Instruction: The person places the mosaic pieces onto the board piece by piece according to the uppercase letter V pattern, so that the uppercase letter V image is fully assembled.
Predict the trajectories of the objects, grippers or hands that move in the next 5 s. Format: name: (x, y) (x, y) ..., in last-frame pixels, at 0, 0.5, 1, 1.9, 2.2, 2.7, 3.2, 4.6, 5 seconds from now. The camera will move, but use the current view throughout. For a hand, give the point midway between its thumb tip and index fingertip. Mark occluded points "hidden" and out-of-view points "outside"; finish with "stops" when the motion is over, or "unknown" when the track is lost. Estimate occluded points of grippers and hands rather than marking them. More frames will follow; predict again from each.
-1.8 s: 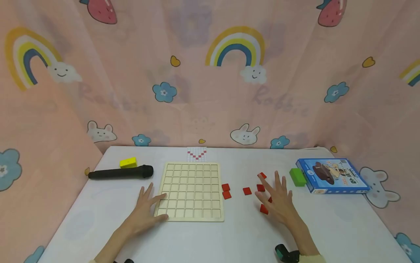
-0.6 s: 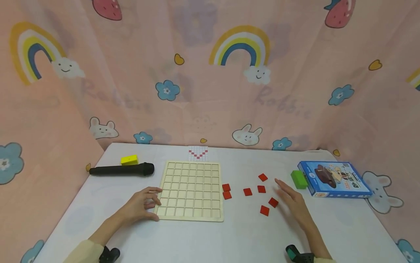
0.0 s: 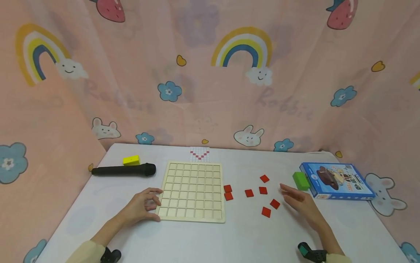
red square mosaic tile: (275, 204) (275, 204) (275, 204) (273, 202) (274, 202) (274, 200) (273, 200) (265, 197) (254, 196)
right hand: (286, 188) (285, 191) (281, 197) (281, 197) (281, 198) (283, 196) (282, 196) (274, 193) (265, 192)

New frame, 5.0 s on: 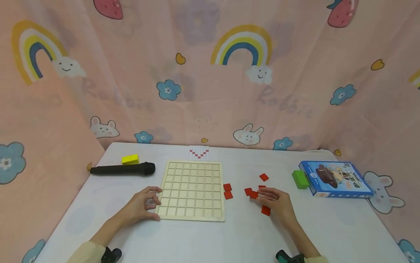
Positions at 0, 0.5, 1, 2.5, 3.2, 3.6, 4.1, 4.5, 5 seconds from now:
red square mosaic tile: (254, 195) (245, 195) (237, 195) (212, 198) (201, 201) (200, 200) (197, 201) (195, 201) (194, 202)
right hand: (264, 191) (255, 192) (247, 192) (221, 194) (210, 198) (210, 197) (206, 198) (204, 199) (202, 199)

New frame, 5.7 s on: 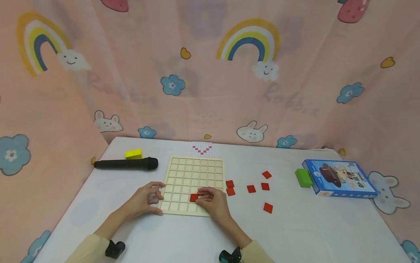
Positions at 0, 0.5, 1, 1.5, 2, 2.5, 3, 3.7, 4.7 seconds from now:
red square mosaic tile: (268, 208) (268, 208) (268, 208) (268, 208) (268, 208) (268, 208) (267, 207) (267, 204) (256, 201)
right hand: (203, 195) (203, 195) (203, 195) (221, 195) (250, 196) (275, 203) (275, 205) (275, 201) (264, 198)

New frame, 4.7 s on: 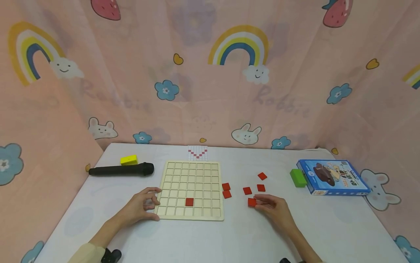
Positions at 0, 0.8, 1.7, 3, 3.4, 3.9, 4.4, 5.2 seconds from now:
red square mosaic tile: (252, 202) (240, 198) (224, 193) (205, 191) (198, 193) (193, 194) (190, 192) (186, 193)
right hand: (260, 199) (248, 196) (232, 191) (213, 189) (207, 190) (201, 191) (198, 190) (193, 190)

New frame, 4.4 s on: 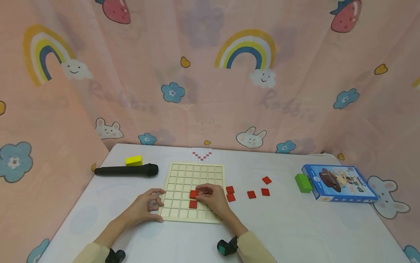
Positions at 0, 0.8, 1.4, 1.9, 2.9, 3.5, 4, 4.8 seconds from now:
right hand: (202, 192) (197, 192) (197, 192) (196, 192) (228, 186) (253, 185) (275, 189) (273, 190)

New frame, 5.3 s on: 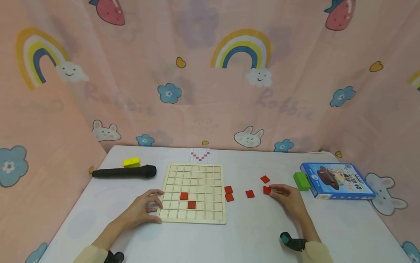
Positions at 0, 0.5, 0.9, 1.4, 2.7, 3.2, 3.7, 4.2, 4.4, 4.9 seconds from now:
red square mosaic tile: (267, 190) (265, 189) (257, 187) (246, 184) (209, 183) (196, 187) (186, 186) (181, 187) stops
right hand: (276, 188) (274, 186) (267, 184) (256, 182) (217, 182) (204, 184) (194, 184) (189, 185) stops

